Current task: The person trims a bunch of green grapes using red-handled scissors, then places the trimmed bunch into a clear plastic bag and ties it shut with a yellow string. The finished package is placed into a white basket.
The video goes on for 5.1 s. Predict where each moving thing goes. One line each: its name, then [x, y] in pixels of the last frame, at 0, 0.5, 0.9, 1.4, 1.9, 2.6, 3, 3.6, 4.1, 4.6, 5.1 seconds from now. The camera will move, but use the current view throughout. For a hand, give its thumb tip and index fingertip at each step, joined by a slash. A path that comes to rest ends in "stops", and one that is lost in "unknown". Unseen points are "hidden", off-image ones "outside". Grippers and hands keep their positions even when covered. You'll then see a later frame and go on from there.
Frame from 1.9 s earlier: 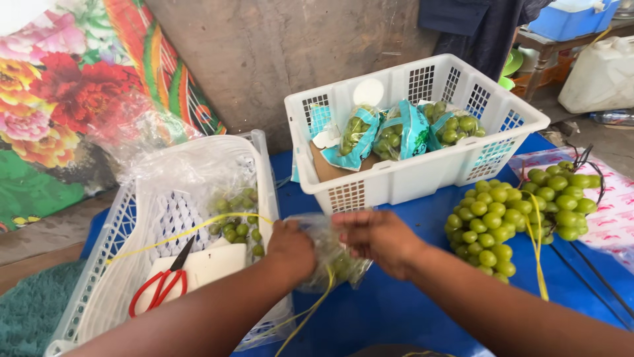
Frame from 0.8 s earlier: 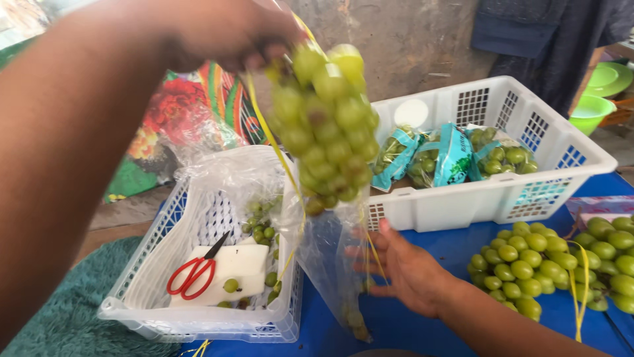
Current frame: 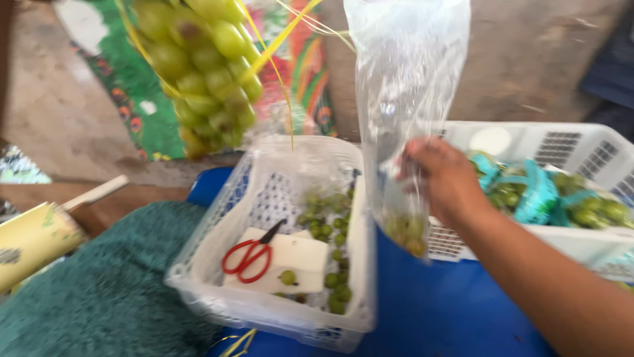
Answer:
bunch of green grapes: [201, 71] [235, 132] [311, 155] [319, 206] [327, 169] [359, 153] [362, 147] [366, 152] [360, 154] [361, 179] [357, 172]
red-handled scissors: [255, 252] [255, 252] [255, 252] [255, 252] [267, 259] [176, 244] [219, 241] [219, 245] [231, 248] [256, 271] [258, 262]
clear plastic bag: [406, 119] [346, 106] [332, 114] [313, 125] stops
left hand: [157, 8]/[143, 32] [203, 45]/[170, 68] [310, 74]/[287, 82] [287, 136]/[279, 146] [268, 269]/[263, 259] [205, 274]/[218, 257] [235, 279]/[233, 277] [235, 277]/[232, 273] [238, 284]/[241, 271] [282, 296]/[265, 307] [290, 286]/[278, 316]
right hand: [418, 149]/[412, 152] [334, 119]/[338, 119] [345, 121]/[282, 135] [347, 179]/[299, 187] [350, 150]/[312, 149] [380, 142]/[343, 127] [386, 139]/[355, 123] [393, 145]/[356, 130] [383, 144]/[350, 131] [390, 172]/[358, 159] [387, 169]/[365, 153]

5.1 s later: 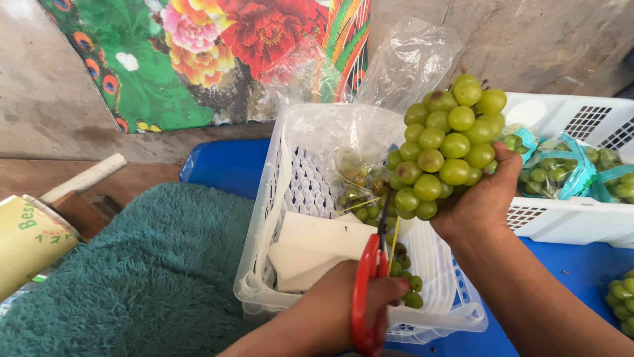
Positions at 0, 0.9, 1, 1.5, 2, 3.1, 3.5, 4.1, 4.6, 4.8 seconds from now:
bunch of green grapes: [448, 146] [486, 132] [492, 129] [493, 110] [477, 107] [467, 102] [471, 101] [474, 102] [455, 115] [438, 129]
red-handled scissors: [374, 263] [357, 243] [365, 245] [389, 238] [333, 214] [361, 231] [373, 230] [369, 235] [363, 213] [362, 216]
left hand: [401, 286]/[387, 320] [380, 291]/[374, 302] [385, 298]/[379, 313] [424, 294]/[402, 307] [314, 238]/[316, 212] [373, 282]/[386, 292] [396, 269]/[416, 281] [423, 244]/[411, 272] [396, 260]/[368, 283] [386, 261]/[349, 285]
right hand: [500, 143]/[456, 123] [513, 114]/[478, 112] [515, 115]/[474, 106] [529, 90]/[474, 82] [502, 74]/[451, 78] [513, 105]/[460, 83] [522, 102]/[465, 80] [527, 100]/[472, 78] [511, 103]/[448, 92] [515, 102]/[433, 99]

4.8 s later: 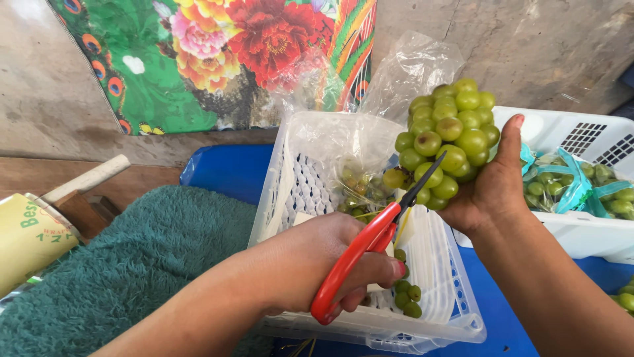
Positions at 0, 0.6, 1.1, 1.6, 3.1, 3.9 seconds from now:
bunch of green grapes: [446, 142] [454, 148] [487, 125] [437, 140] [427, 153] [435, 149]
red-handled scissors: [381, 228] [396, 235] [440, 227] [400, 244] [441, 145] [366, 157]
left hand: [398, 272]/[360, 295] [411, 275]/[365, 289] [482, 283]/[450, 300] [427, 280]/[399, 281] [429, 165]/[434, 127] [394, 167]/[362, 174]
right hand: [523, 119]/[441, 112] [489, 127]/[451, 126] [532, 89]/[458, 96] [459, 111]/[408, 120] [454, 131]/[418, 130] [479, 123]/[427, 121]

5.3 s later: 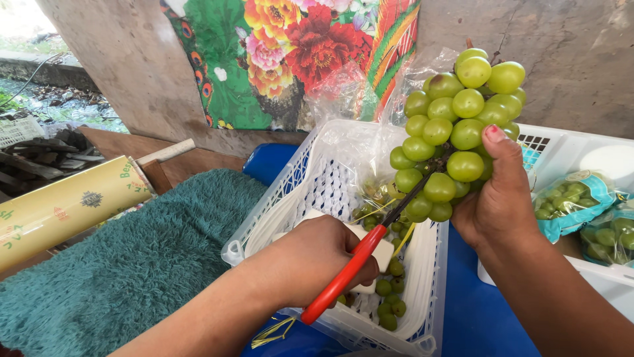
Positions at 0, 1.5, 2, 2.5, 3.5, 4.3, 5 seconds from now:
bunch of green grapes: [456, 134] [448, 143] [446, 144] [423, 164] [427, 170] [428, 173] [447, 167]
red-handled scissors: [369, 243] [376, 209] [387, 211] [368, 233] [323, 128] [356, 98] [383, 93]
left hand: [372, 277]/[348, 285] [399, 218]/[389, 247] [411, 217]/[402, 247] [389, 233]/[370, 271] [357, 156]/[343, 138] [388, 105]/[376, 115] [407, 118]/[400, 88]
right hand: [494, 126]/[452, 104] [502, 113]/[446, 107] [498, 117]/[446, 110] [470, 131]/[420, 130] [483, 145]/[426, 142] [471, 161]/[428, 148] [490, 156]/[443, 143]

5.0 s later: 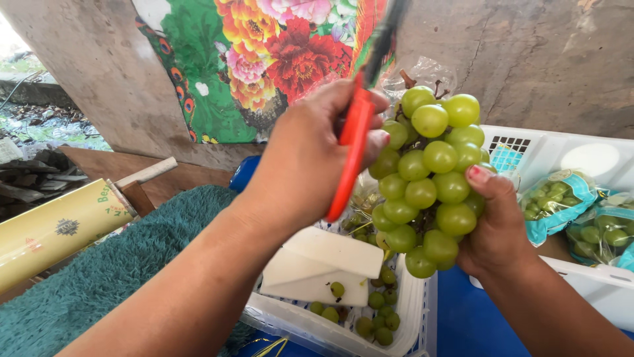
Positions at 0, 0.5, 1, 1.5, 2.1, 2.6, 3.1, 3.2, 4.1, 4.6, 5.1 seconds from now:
bunch of green grapes: [430, 178] [429, 184] [431, 177] [430, 189] [414, 208] [422, 209] [482, 183] [488, 181] [467, 214] stops
red-handled scissors: [360, 109] [403, 146] [338, 194] [315, 67] [315, 96] [316, 118] [296, 145] [322, 183] [316, 111] [311, 118] [315, 126]
left hand: [385, 134]/[376, 104] [392, 155]/[387, 113] [345, 216]/[323, 216] [206, 74]/[226, 60] [199, 86]/[200, 69] [286, 106]/[280, 96] [340, 153]/[326, 169] [353, 209]/[326, 227] [292, 164]/[274, 156] [300, 151]/[288, 186] [316, 153]/[283, 191]
right hand: [471, 167]/[425, 154] [456, 177]/[436, 140] [465, 166]/[434, 144] [474, 161]/[422, 162] [446, 181]/[406, 188] [458, 176]/[413, 188] [503, 155]/[434, 151] [509, 151]/[436, 146] [513, 157]/[420, 158] [512, 154]/[419, 172] [518, 166]/[428, 197]

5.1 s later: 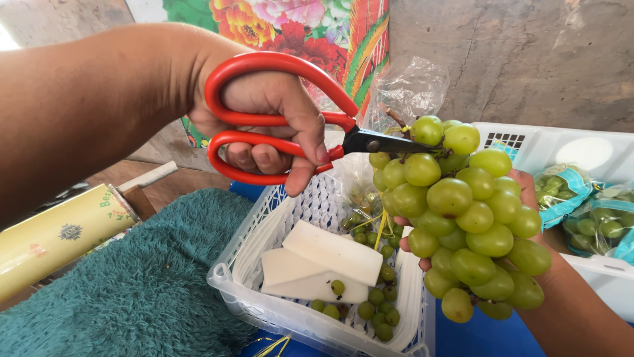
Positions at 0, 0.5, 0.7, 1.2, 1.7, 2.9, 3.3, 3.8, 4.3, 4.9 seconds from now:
bunch of green grapes: [458, 212] [458, 213] [457, 214] [462, 219] [490, 211] [347, 271] [311, 280] [240, 199] [215, 180] [161, 174]
red-handled scissors: [315, 131] [315, 132] [316, 132] [311, 159] [302, 210] [173, 158] [136, 228] [92, 202] [96, 181] [49, 166]
left hand: [317, 155]/[288, 191] [315, 157]/[289, 191] [317, 157]/[290, 190] [314, 208]/[264, 195] [315, 236]/[294, 232] [161, 175]/[151, 148] [119, 232]/[132, 212] [84, 228]/[78, 243] [95, 197]/[87, 215] [41, 183]/[44, 195]
right hand: [503, 163]/[421, 194] [491, 162]/[409, 185] [491, 165]/[416, 183] [502, 169]/[421, 184] [512, 197]/[434, 202] [354, 253]/[311, 251] [309, 249]/[278, 250] [238, 165]/[215, 173] [217, 157]/[196, 165] [169, 151]/[146, 161]

